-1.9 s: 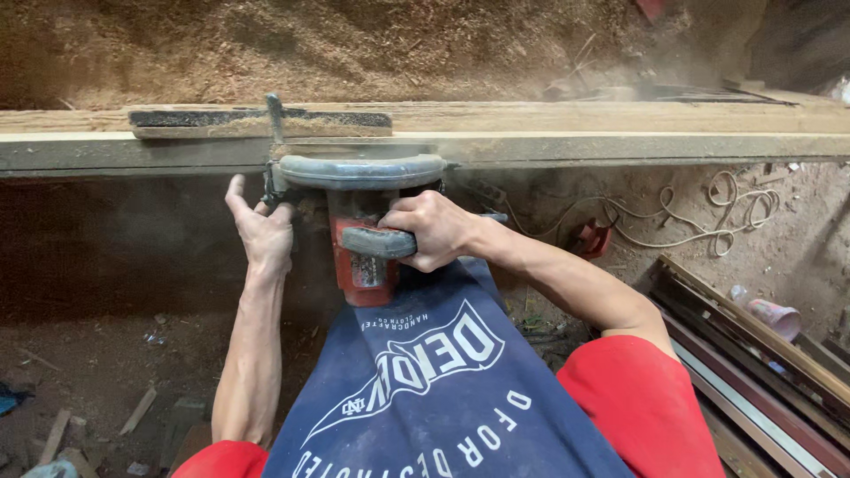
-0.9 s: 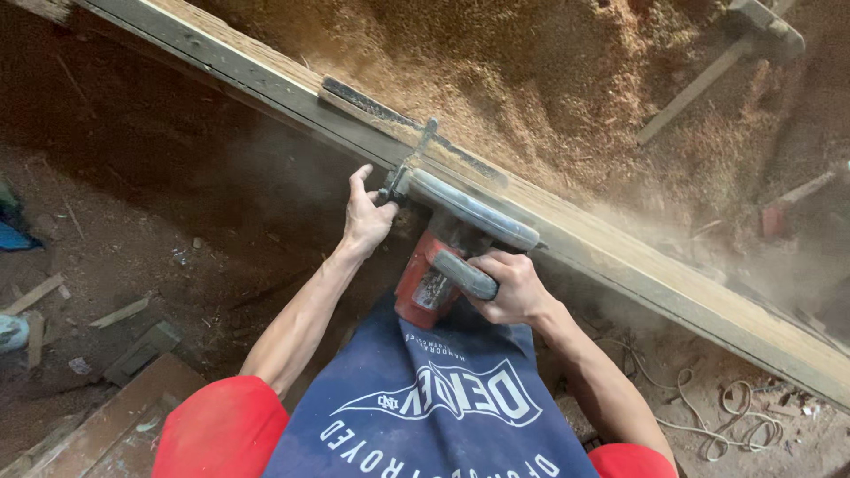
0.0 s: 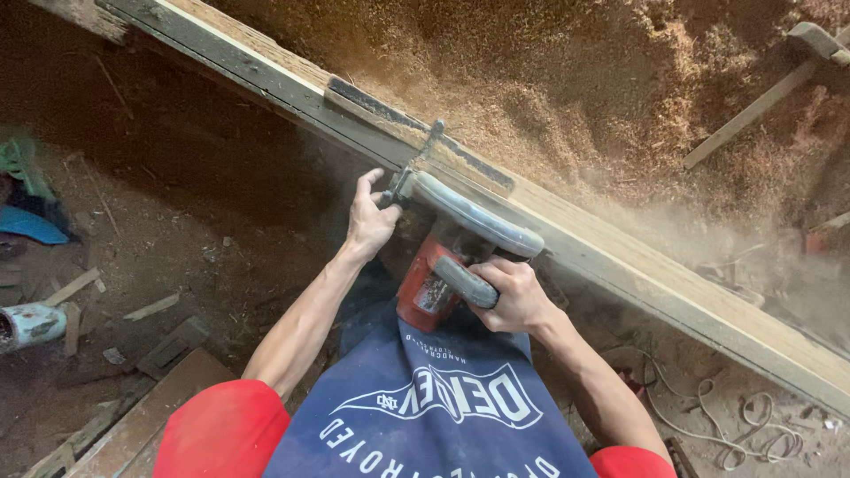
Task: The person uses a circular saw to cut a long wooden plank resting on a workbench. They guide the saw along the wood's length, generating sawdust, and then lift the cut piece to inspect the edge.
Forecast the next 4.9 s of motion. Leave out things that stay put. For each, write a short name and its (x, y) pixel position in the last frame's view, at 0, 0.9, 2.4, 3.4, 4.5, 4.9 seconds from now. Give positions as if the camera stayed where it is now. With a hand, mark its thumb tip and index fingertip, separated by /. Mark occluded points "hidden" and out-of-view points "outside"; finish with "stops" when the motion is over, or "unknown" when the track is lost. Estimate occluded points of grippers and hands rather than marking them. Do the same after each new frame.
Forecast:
red and grey circular saw: (454, 242) (407, 222) (331, 180) (269, 151) (199, 111) (177, 99)
left hand: (398, 207)/(378, 172) (349, 185)/(329, 145) (284, 147)/(265, 111) (232, 119)/(212, 83) (172, 83)/(149, 50) (152, 72)/(128, 39)
right hand: (471, 298)/(466, 273) (424, 273)/(417, 246) (337, 228)/(329, 201) (271, 194)/(261, 167) (189, 155)/(181, 124) (161, 140)/(153, 109)

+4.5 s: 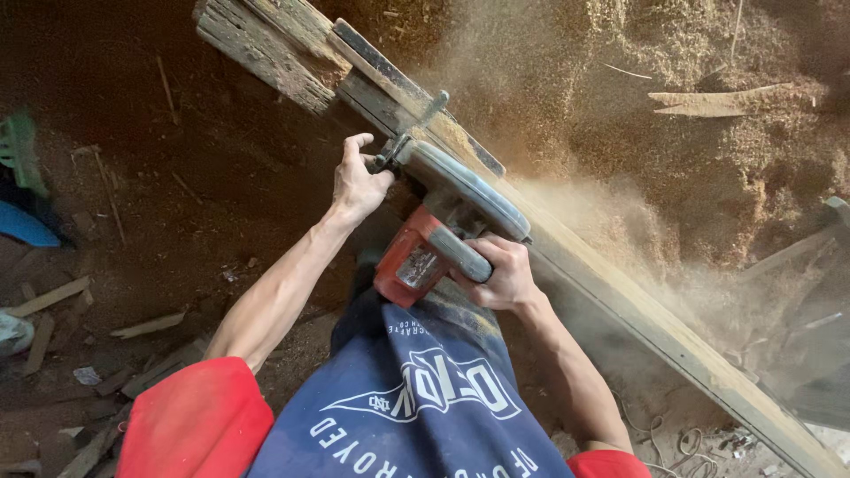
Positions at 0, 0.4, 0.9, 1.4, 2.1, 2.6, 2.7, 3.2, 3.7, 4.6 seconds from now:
red and grey circular saw: (441, 219) (423, 206) (405, 188) (377, 163) (342, 134) (308, 110) (309, 105) (403, 178) (732, 435) outside
long grey wooden plank: (611, 303) (611, 303) (611, 303) (611, 303) (611, 303) (611, 303) (611, 303) (611, 303) (649, 324) (597, 289)
left hand: (389, 174)/(368, 138) (370, 160)/(349, 124) (348, 141)/(325, 105) (313, 120)/(297, 84) (279, 87)/(250, 53) (243, 63)/(210, 31) (241, 60)/(208, 26) (290, 118)/(276, 56) (553, 265)/(573, 237) (507, 277)/(560, 230)
right hand: (457, 273)/(458, 246) (437, 258)/(438, 231) (411, 239)/(413, 212) (386, 220)/(386, 191) (356, 191)/(351, 162) (313, 174)/(312, 137) (313, 176)/(311, 130) (439, 272)/(439, 240) (687, 471)/(709, 448) outside

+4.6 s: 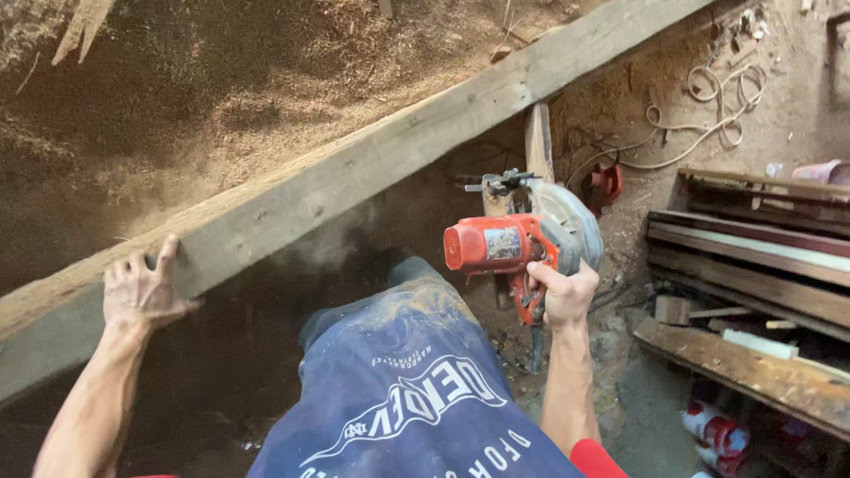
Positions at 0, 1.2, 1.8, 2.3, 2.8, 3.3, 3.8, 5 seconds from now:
red and grey circular saw: (531, 242) (580, 257) (668, 220) (743, 169) (772, 123) (804, 26) (830, 0) outside
long grey wooden plank: (398, 149) (410, 176) (414, 172) (486, 215) (595, 209) (633, 224) (670, 160) outside
left hand: (200, 308)/(170, 233) (450, 372)/(404, 343) (533, 325)/(489, 315) (578, 274)/(538, 277) (654, 238)/(607, 258) (677, 254)/(653, 275) (720, 210)/(707, 230) (849, 52)/(830, 78)
right hand: (535, 266)/(537, 262) (602, 285)/(601, 270) (702, 243)/(685, 222) (774, 178)/(757, 163) (795, 127)/(778, 114) (826, 35)/(809, 23) outside/(826, 3) outside

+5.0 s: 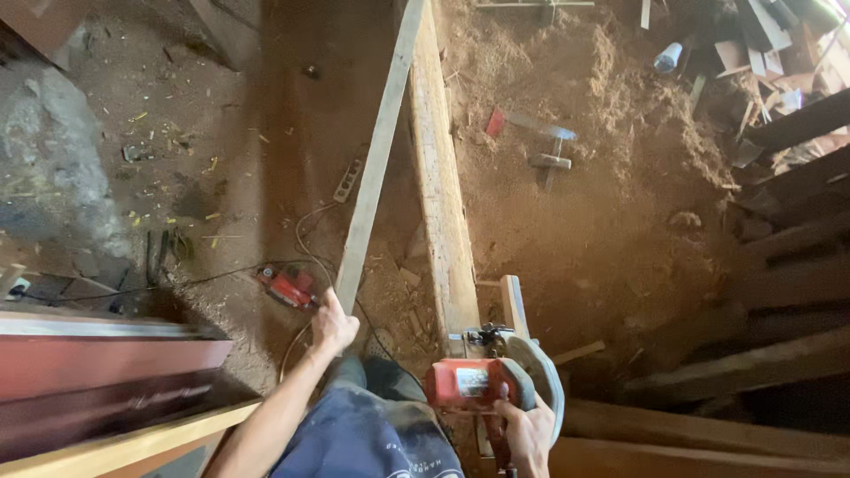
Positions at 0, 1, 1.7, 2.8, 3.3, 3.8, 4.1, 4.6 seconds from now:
red and grey circular saw: (498, 376) outside (554, 443) (490, 355) (489, 353) (470, 352) (478, 350) (500, 354)
long grey wooden plank: (385, 119) (448, 199) (457, 223) stops
left hand: (346, 317)/(327, 286) (484, 378)/(449, 354) (439, 361)/(420, 351) (496, 371)/(491, 378) (495, 370)/(491, 378) (488, 371)/(484, 376) (488, 371)/(486, 379) (508, 361)/(509, 367)
right hand: (499, 404)/(502, 389) outside outside/(559, 465) (524, 412)/(505, 419) (501, 417)/(517, 406) (479, 420)/(498, 406) (491, 421)/(517, 402) (477, 417)/(520, 397)

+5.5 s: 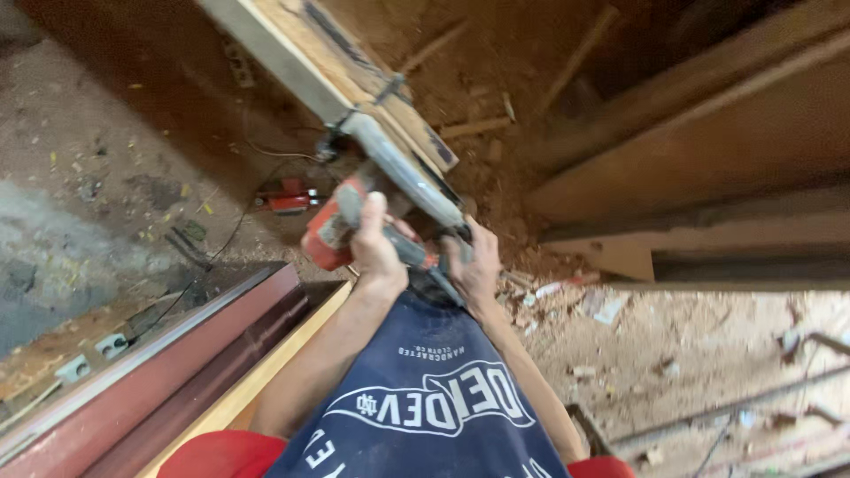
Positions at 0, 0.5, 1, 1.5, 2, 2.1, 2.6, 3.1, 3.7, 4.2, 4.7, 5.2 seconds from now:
red and grey circular saw: (379, 190) (364, 196) (367, 193) (369, 189) (480, 274) (496, 293) (476, 311) (466, 302) (448, 283) (437, 273) (424, 264) (412, 253)
left hand: (372, 196)/(385, 216) (384, 193)/(400, 214) (387, 196)/(405, 223) (359, 238)/(376, 241) (321, 224)/(329, 231) (345, 231)/(351, 232) (436, 269)/(414, 213) (421, 258)/(410, 205) (403, 237)/(391, 187) (392, 232)/(380, 180) (381, 222)/(372, 173) (370, 212)/(357, 151)
right hand: (446, 239)/(470, 215) (469, 235)/(476, 226) (473, 220)/(463, 242) (361, 248)/(366, 213) (452, 327)/(468, 304) (464, 348)/(477, 328) (475, 384)/(467, 343) (474, 370)/(464, 332) (455, 347)/(448, 314) (444, 342)/(435, 302) (425, 329)/(419, 292) (410, 318)/(406, 282)

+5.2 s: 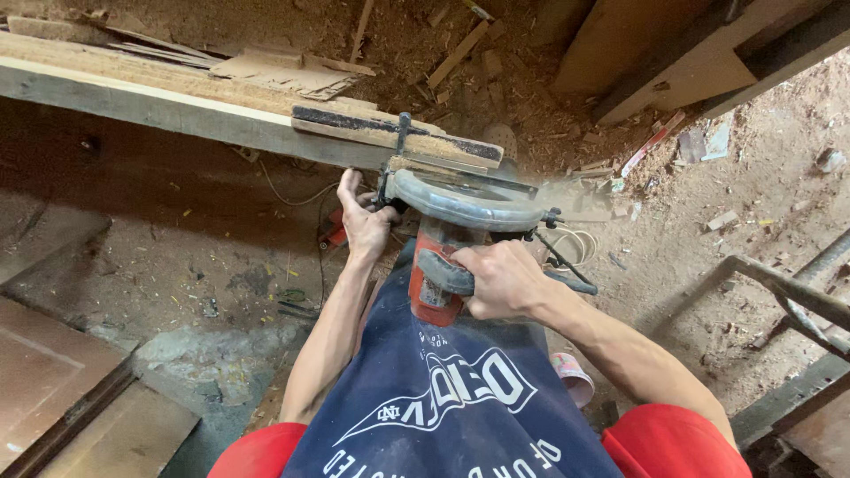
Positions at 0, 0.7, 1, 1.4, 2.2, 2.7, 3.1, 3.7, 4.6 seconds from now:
red and grey circular saw: (452, 228) (423, 221) (408, 218) (389, 215) (359, 209) (350, 205) (338, 203) (321, 203) (303, 190)
left hand: (394, 213)/(348, 166) (367, 207)/(333, 165) (356, 205)/(318, 164) (336, 199)/(296, 157) (310, 196)/(265, 152) (302, 193)/(262, 148) (292, 186)/(248, 144) (283, 188)/(250, 150) (247, 171)/(236, 140)
right hand: (482, 294)/(459, 262) (447, 285)/(427, 255) (429, 282)/(411, 250) (408, 276)/(387, 246) (378, 266)/(358, 236) (372, 260)/(349, 233) (351, 262)/(338, 238) (323, 259)/(309, 233) (309, 259)/(305, 243)

